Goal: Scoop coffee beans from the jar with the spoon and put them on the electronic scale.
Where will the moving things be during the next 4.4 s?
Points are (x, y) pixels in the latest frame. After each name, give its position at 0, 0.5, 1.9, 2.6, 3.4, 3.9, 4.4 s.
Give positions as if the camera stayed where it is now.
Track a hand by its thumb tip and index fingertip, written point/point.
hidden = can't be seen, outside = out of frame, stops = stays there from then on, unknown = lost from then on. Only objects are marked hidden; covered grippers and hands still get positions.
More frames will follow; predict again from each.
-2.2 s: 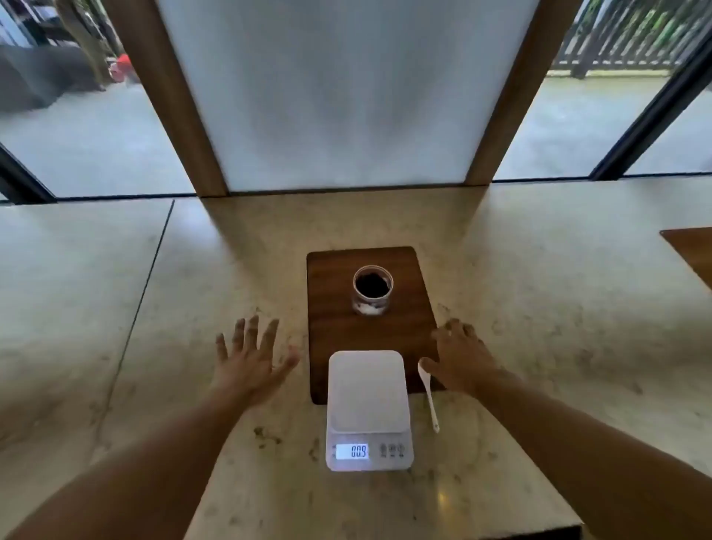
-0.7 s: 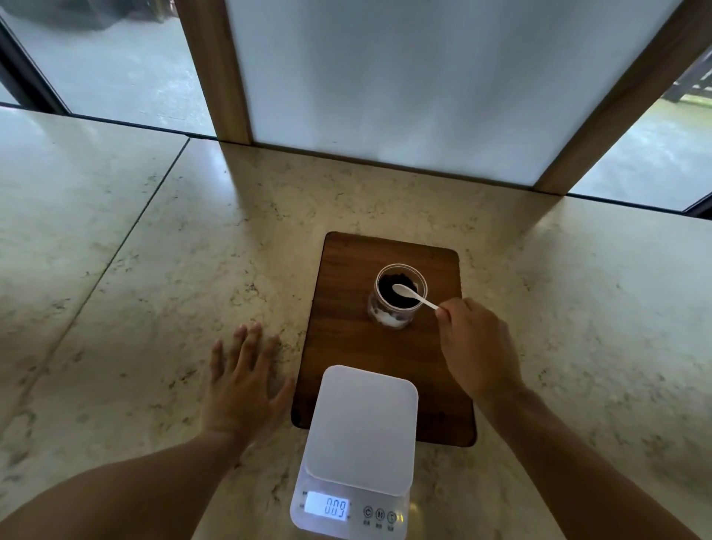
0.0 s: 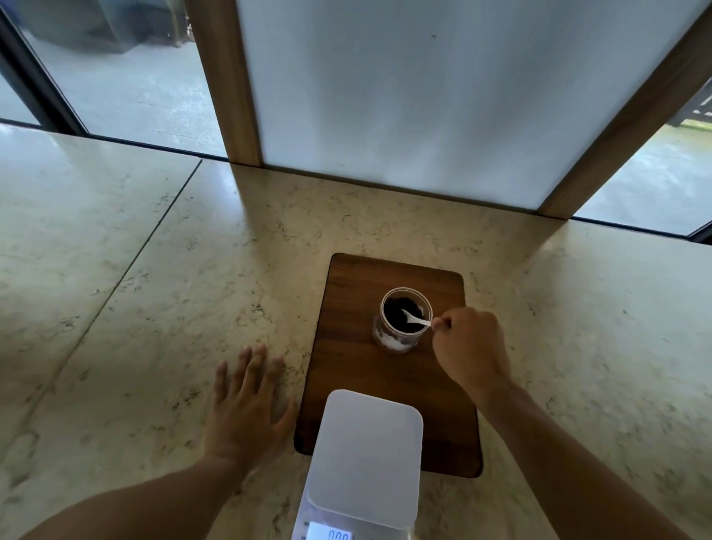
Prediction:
white plastic spoon: (418, 321) (420, 323) (420, 320) (428, 319) (401, 423) (399, 461) (402, 450)
spoonful of coffee beans: hidden hidden (395, 310) (404, 306) (371, 412) (371, 449) (371, 459)
right hand: (440, 317)/(438, 338) (437, 319)/(431, 334) (443, 324)/(435, 333) (456, 323)/(448, 337) (438, 418)/(431, 441) (437, 462)/(427, 472) (443, 466)/(435, 461)

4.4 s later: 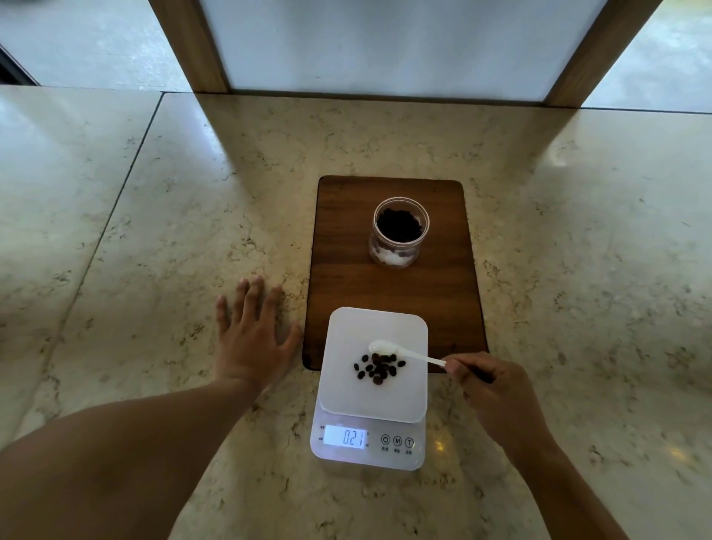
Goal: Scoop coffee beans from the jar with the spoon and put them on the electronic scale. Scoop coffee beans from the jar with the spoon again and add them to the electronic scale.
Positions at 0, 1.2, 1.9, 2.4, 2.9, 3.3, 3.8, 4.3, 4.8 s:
white plastic spoon: (407, 353) (420, 209) (419, 216) (419, 222) (416, 224) (418, 226) stops
right hand: (450, 364)/(441, 360) (439, 224)/(440, 224) (443, 209)/(442, 221) (439, 208)/(434, 221) (433, 213)/(434, 225) (434, 217)/(438, 226) (438, 226)/(446, 227) (441, 222)/(443, 232) (448, 223)/(449, 230)

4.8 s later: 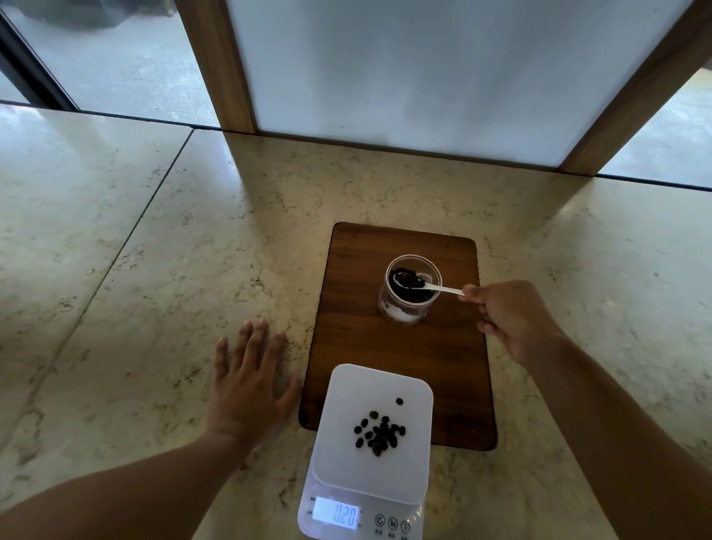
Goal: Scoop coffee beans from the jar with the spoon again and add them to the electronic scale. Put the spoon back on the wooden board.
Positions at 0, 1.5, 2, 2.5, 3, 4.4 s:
white plastic spoon: (434, 287) (420, 422) (419, 420) (415, 408) (466, 416) (466, 425)
spoonful of coffee beans: (408, 278) (394, 417) (386, 416) hidden hidden hidden
right hand: (461, 286)/(462, 294) (463, 415)/(455, 432) (456, 421)/(448, 426) (460, 422)/(458, 423) (506, 458)/(494, 455) (465, 471)/(476, 476)

